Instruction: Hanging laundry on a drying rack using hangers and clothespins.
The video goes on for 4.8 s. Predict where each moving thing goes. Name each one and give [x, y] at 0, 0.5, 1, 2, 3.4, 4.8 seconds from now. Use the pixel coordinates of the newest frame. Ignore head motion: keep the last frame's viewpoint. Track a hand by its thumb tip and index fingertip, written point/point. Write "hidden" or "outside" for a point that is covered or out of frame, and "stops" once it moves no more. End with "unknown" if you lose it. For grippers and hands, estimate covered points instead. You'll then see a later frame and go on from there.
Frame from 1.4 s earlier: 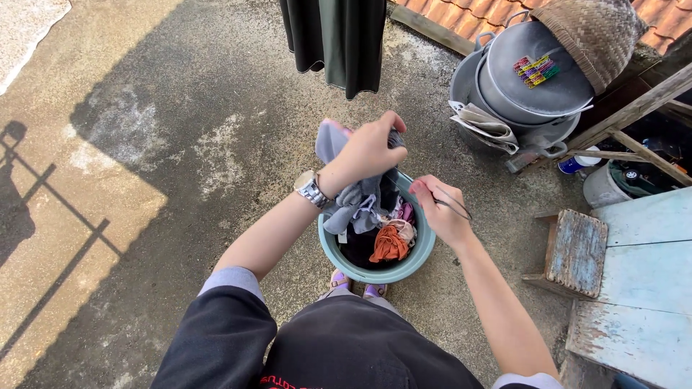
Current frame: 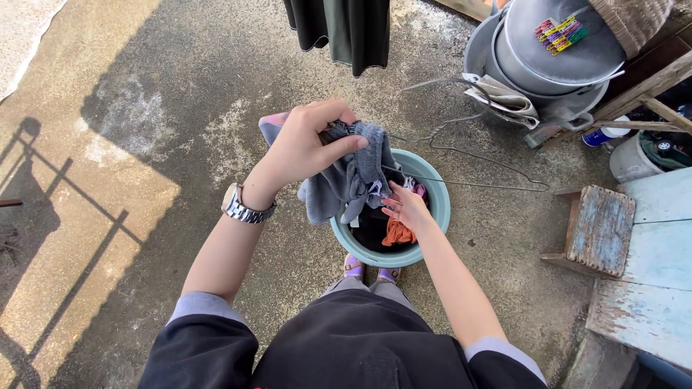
gray drawstring shorts: [346, 175] [370, 190] [379, 186] [448, 99] [443, 65] [430, 99]
wire hanger: [460, 157] [365, 161] [378, 133] [433, 64] [414, 74] [394, 92]
yellow clothespin: hidden hidden hidden hidden [561, 69] outside
left hand: [365, 143]/[348, 127] [303, 166]/[293, 155] [335, 151]/[326, 152] [404, 82]/[399, 86] [413, 88]/[410, 93] [371, 119]/[368, 122]
right hand: [398, 183]/[392, 184] [469, 158]/[463, 160] [442, 163]/[446, 145] [528, 119]/[536, 109] [556, 73]/[553, 76] outside

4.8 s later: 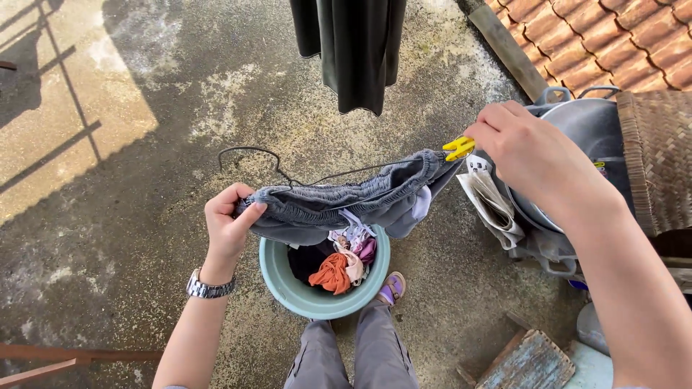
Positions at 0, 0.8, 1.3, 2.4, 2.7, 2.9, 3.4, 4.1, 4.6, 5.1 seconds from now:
gray drawstring shorts: [346, 207] [334, 219] [343, 198] [367, 224] [387, 218] [403, 209] [437, 169] [433, 156] [431, 159] [398, 176]
wire hanger: [308, 182] [300, 177] hidden [402, 174] [415, 149] [428, 152] [418, 159] [411, 159] [408, 161] [389, 166]
yellow clothespin: [458, 148] [449, 157] [440, 67] [250, 172] [276, 167] [301, 166] [352, 157] [365, 154] [357, 160] [298, 188]
red clothespin: hidden hidden hidden hidden hidden hidden [563, 186] [562, 197] [534, 202] [477, 161]
left hand: [262, 203]/[258, 204] [245, 203]/[243, 207] [288, 192]/[286, 196] [401, 187]/[377, 187] [423, 161]/[391, 173] [434, 158]/[405, 170] [425, 163]/[413, 166] [423, 158]/[410, 160] [419, 162]/[406, 164] [389, 172]/[385, 170]
right hand: [491, 145]/[472, 132] [457, 164]/[448, 147] [340, 181]/[345, 153] [413, 195]/[403, 187] [477, 184]/[479, 171] [487, 182]/[489, 165] [542, 208]/[539, 209] [555, 197]/[555, 198] [535, 210]/[532, 205] [493, 173]/[492, 159]

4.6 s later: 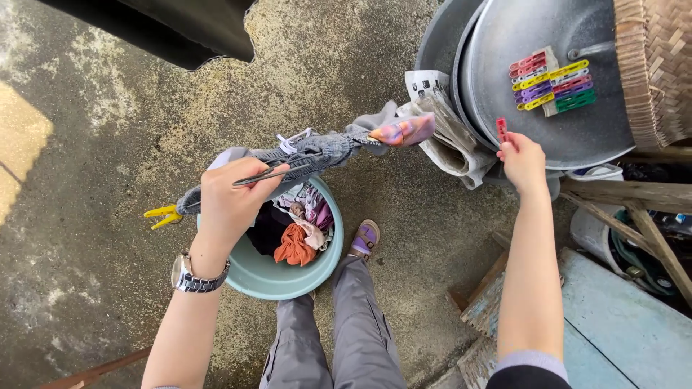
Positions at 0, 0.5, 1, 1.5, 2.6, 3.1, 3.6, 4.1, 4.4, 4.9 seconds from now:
gray drawstring shorts: [303, 157] [212, 247] outside outside outside outside outside outside outside outside
wire hanger: [265, 174] [191, 236] outside outside outside outside outside outside outside outside
yellow clothespin: [163, 216] [34, 338] outside hidden hidden outside outside outside outside outside
red clothespin: [502, 131] [309, 217] outside outside outside outside outside outside outside hidden
left hand: [283, 169]/[264, 178] [190, 251]/[192, 239] outside outside outside outside outside outside outside outside
right hand: [504, 142]/[501, 134] [344, 230]/[327, 215] outside outside outside outside outside outside outside outside

